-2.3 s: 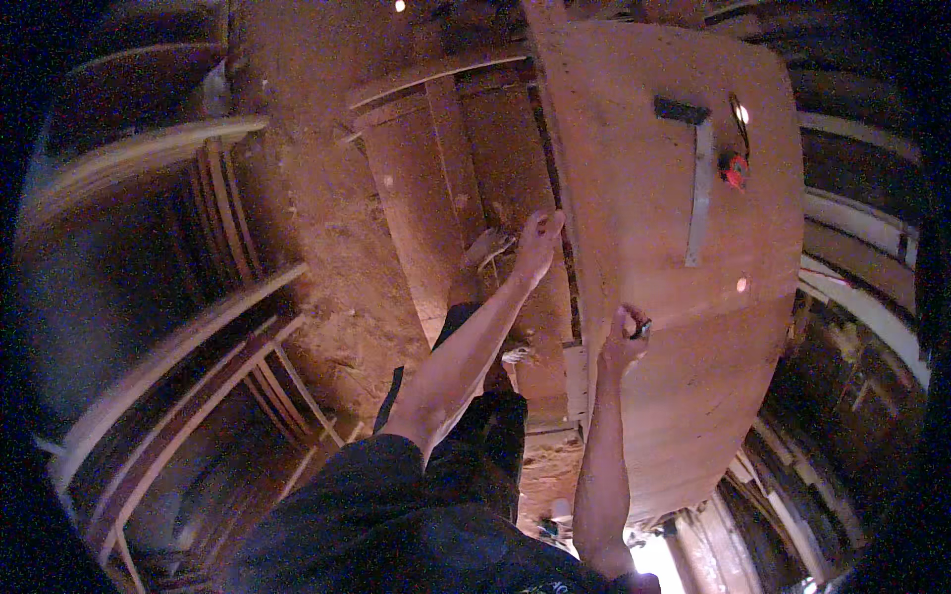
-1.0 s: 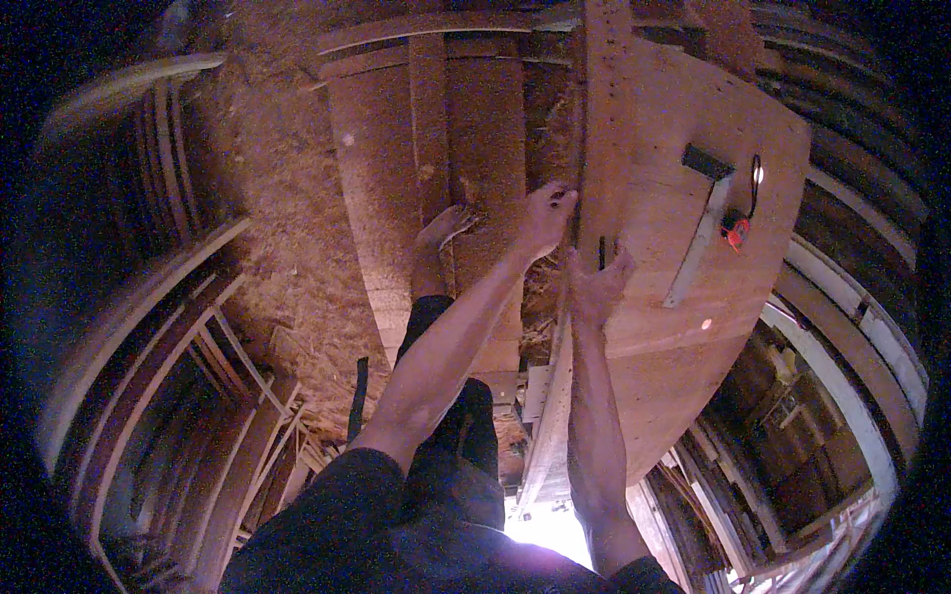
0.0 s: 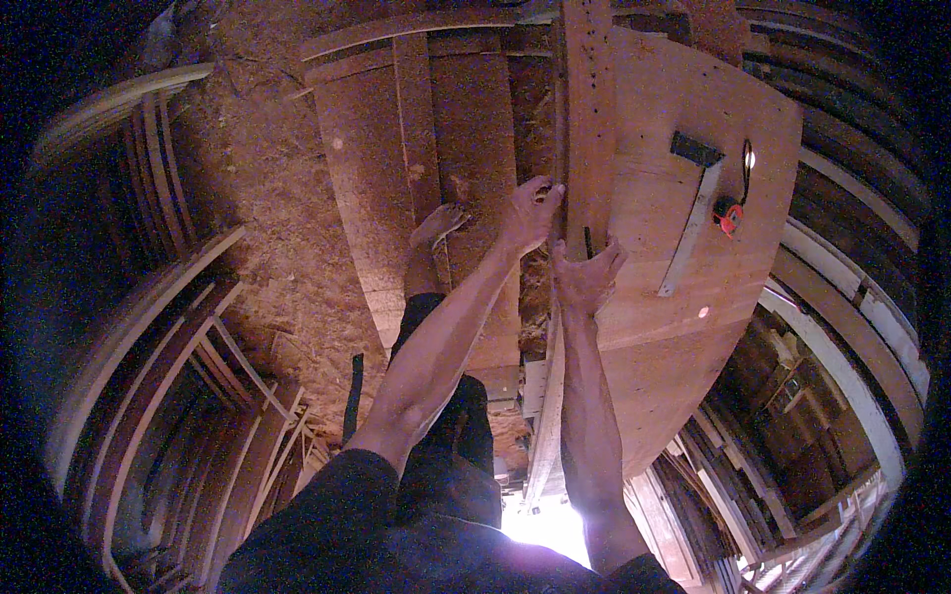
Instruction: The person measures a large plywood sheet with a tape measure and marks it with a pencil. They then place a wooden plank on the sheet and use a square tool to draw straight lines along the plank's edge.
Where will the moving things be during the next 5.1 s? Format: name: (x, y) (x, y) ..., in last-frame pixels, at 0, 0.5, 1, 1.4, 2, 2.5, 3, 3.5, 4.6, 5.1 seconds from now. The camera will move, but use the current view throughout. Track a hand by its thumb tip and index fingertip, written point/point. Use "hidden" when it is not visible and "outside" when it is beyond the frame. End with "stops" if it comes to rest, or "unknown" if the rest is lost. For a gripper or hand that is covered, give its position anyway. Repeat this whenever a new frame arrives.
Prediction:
black marking pen: (588, 245) (586, 246) (574, 319) (496, 435) (454, 451) (456, 454) (480, 476) (496, 490) (514, 493) (520, 488)
long wooden plank: (582, 270) (581, 270) (551, 296) (561, 394) (539, 428) (540, 441) (543, 440) (542, 440) (543, 438) (543, 448)
left hand: (563, 187)/(550, 182) (570, 194)/(559, 185) (543, 191)/(539, 174) (601, 325)/(604, 298) (525, 444)/(508, 422) (541, 449)/(531, 442) (541, 448)/(531, 442) (538, 445)/(531, 444) (540, 443)/(532, 442) (537, 456)/(525, 449)
right hand: (560, 241)/(612, 235) (562, 244)/(613, 236) (559, 310)/(570, 307) (501, 432)/(491, 425) (462, 456)/(455, 443) (461, 457)/(462, 448) (482, 481)/(484, 471) (498, 494)/(500, 487) (520, 494)/(516, 492) (523, 488)/(516, 488)

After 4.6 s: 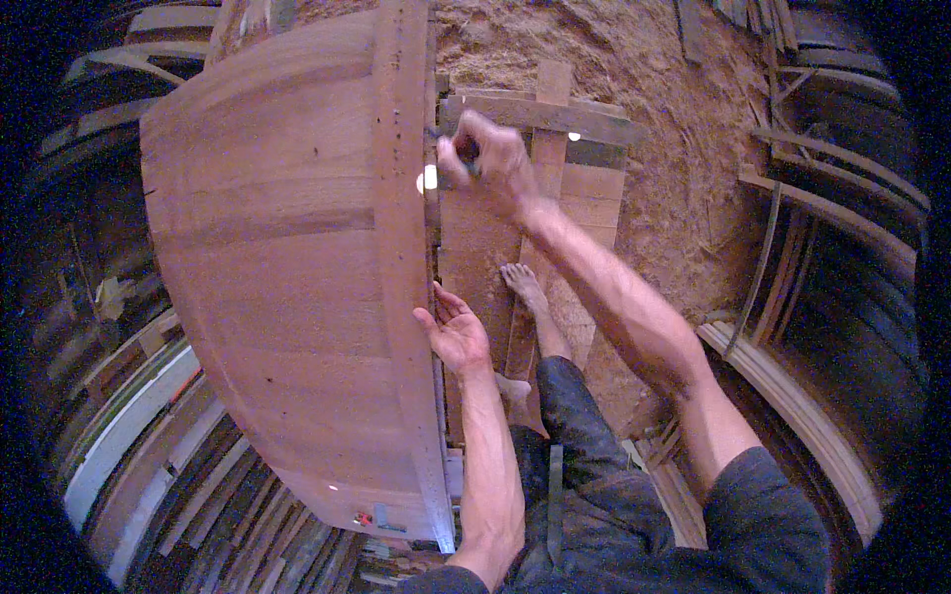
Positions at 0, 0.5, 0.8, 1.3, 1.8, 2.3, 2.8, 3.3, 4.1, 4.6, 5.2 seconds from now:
black marking pen: (462, 147) (449, 287) (450, 323) (474, 251) (466, 250) (468, 239) (462, 248) (477, 239) (460, 331) (462, 429) (460, 360)
long wooden plank: (407, 324) (404, 325) (408, 326) (409, 336) (414, 354) (412, 375) (420, 398) (419, 378) (418, 387) (420, 382) (416, 399)
left hand: (410, 315)/(422, 290) (412, 309)/(436, 277) (422, 310)/(451, 296) (414, 302)/(427, 279) (416, 298)/(438, 270) (469, 406)/(486, 384) (430, 417)/(440, 395) (427, 403)/(434, 383) (426, 404)/(430, 383) (432, 402)/(445, 379) (424, 403)/(444, 369)
right hand: (438, 145)/(453, 143) (440, 280)/(460, 282) (442, 318)/(456, 318) (435, 262)/(463, 246) (413, 262)/(448, 236) (414, 255)/(448, 223) (413, 261)/(446, 226) (458, 244)/(460, 234) (438, 322)/(453, 317) (453, 427)/(463, 422) (431, 374)/(453, 354)

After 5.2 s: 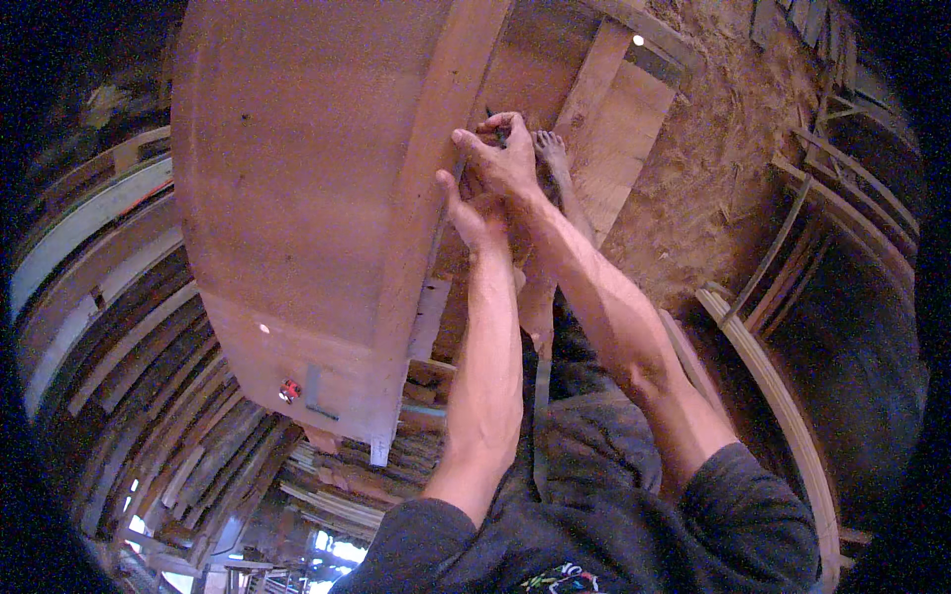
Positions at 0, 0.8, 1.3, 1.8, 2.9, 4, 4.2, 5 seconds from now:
black marking pen: (498, 129) (484, 120) (477, 120) (475, 140) (415, 337) (437, 351) (434, 335) (434, 344)
long wooden plank: (423, 171) (400, 236) (398, 237) (393, 239) (394, 247) (395, 273) (397, 271) (390, 332)
left hand: (434, 171)/(469, 146) (408, 281)/(373, 262) (405, 274)/(371, 257) (400, 271)/(369, 255) (405, 269)/(372, 253) (401, 258)/(369, 240) (405, 249)/(371, 229) (381, 399)/(358, 387)
right hand: (458, 133)/(489, 125) (439, 124)/(478, 107) (442, 114)/(472, 111) (455, 128)/(470, 127) (409, 335)/(419, 337) (418, 357)/(431, 353) (399, 342)/(425, 335) (403, 344)/(432, 333)

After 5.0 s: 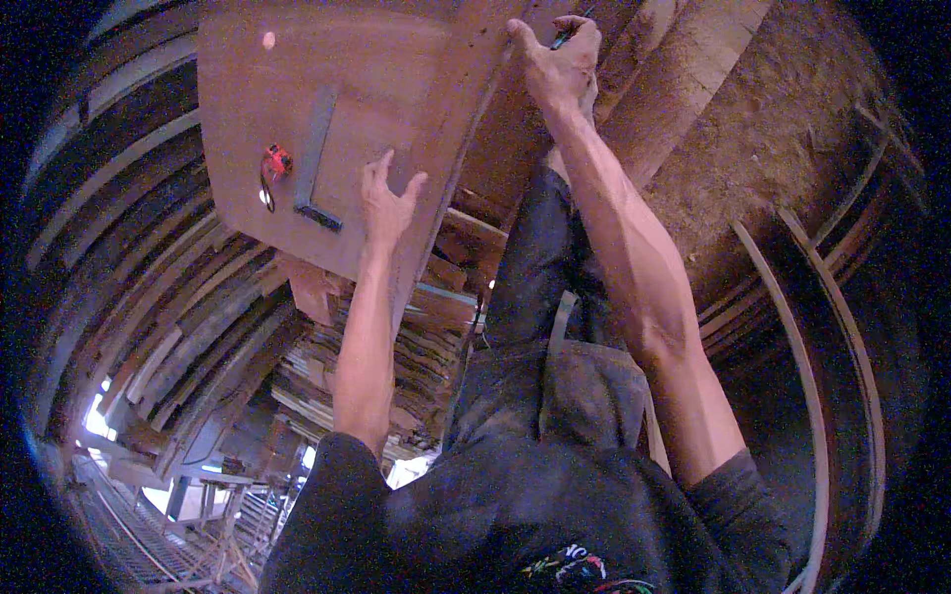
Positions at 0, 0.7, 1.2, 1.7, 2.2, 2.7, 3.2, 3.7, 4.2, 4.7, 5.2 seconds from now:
black marking pen: (562, 39) (565, 30) (561, 33) (543, 86) (537, 100) (558, 80) (487, 196) (480, 196) (436, 281) (439, 261) (423, 316)
long wooden plank: (484, 21) (487, 24) (489, 34) (490, 16) (496, 27) (491, 34) (467, 70) (457, 87) (450, 133) (437, 156) (431, 165)
left hand: (424, 177)/(390, 151) (439, 188)/(405, 154) (438, 183)/(405, 154) (438, 179)/(407, 154) (448, 170)/(413, 144) (450, 167)/(415, 140) (452, 162)/(412, 136) (450, 155)/(412, 125) (454, 141)/(414, 111) (446, 144)/(408, 117) (450, 150)/(414, 121)
right hand: (509, 28)/(561, 23) (516, 19)/(563, 21) (519, 18)/(564, 17) (535, 83)/(554, 80) (520, 83)/(537, 87) (525, 74)/(543, 63) (470, 186)/(486, 189) (472, 190)/(489, 193) (428, 281)/(437, 282) (431, 264)/(443, 266) (417, 312)/(425, 314)

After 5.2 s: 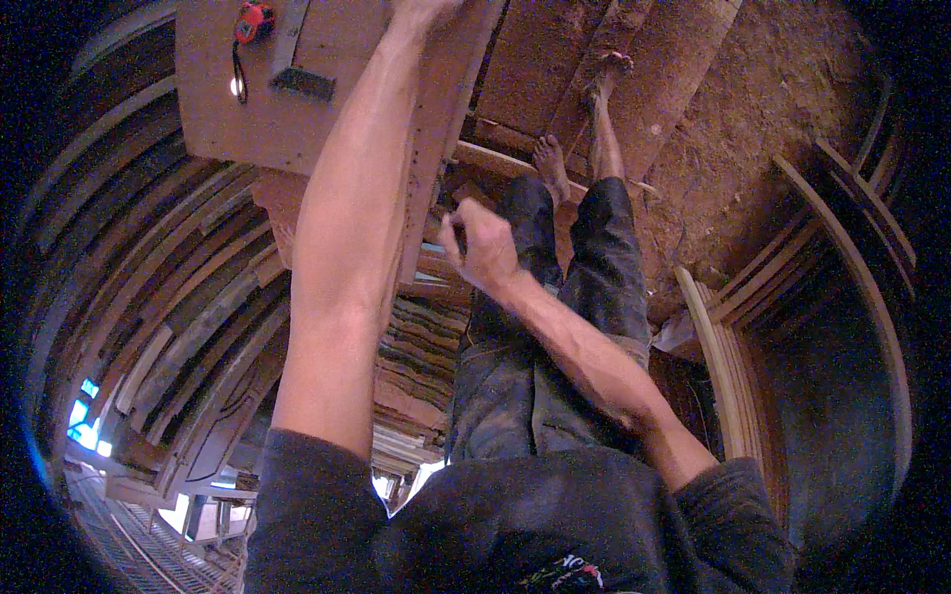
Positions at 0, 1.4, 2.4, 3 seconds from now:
black marking pen: (455, 226) (724, 273) (772, 199) hidden
long wooden plank: (452, 62) outside hidden hidden
left hand: outside (448, 51)/(426, 38) outside outside
right hand: (446, 221)/(458, 222) (721, 266)/(725, 266) (774, 187)/(766, 194) unknown

